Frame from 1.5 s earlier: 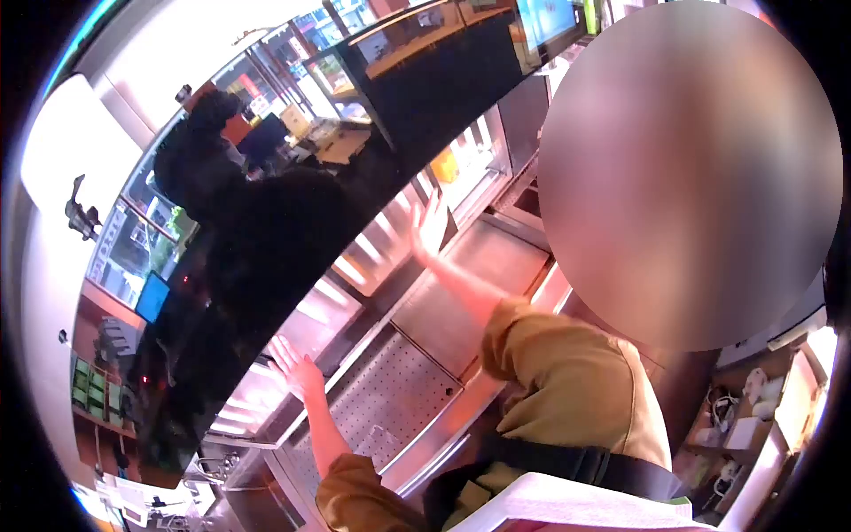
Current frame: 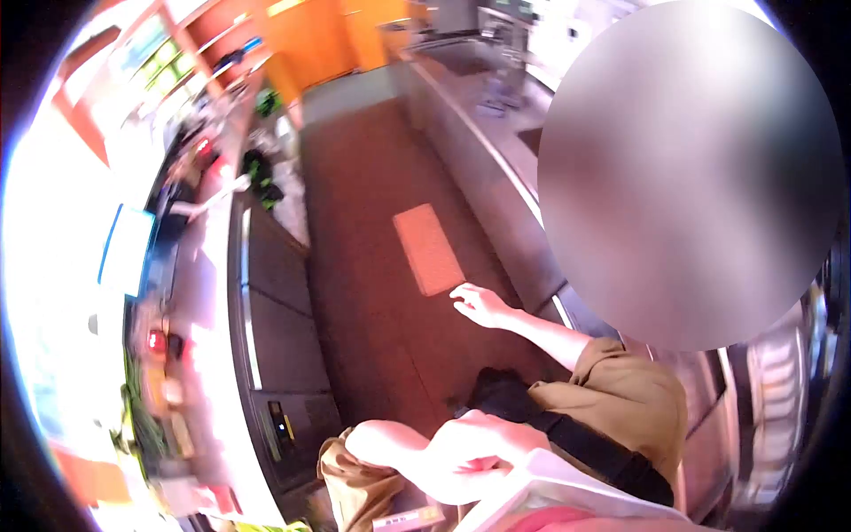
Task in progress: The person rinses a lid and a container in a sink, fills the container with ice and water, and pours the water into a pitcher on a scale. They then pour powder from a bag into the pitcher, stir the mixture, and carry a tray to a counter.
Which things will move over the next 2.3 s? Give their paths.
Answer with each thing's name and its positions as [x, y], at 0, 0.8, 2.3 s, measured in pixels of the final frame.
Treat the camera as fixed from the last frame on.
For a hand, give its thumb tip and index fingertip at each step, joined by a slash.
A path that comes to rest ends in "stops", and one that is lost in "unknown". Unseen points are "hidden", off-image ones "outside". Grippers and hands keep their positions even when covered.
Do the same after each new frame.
left hand: [504, 482]/[536, 478] [334, 237]/[340, 244] [336, 40]/[337, 40]
right hand: [459, 307]/[456, 299] [374, 167]/[378, 172] [344, 36]/[344, 38]

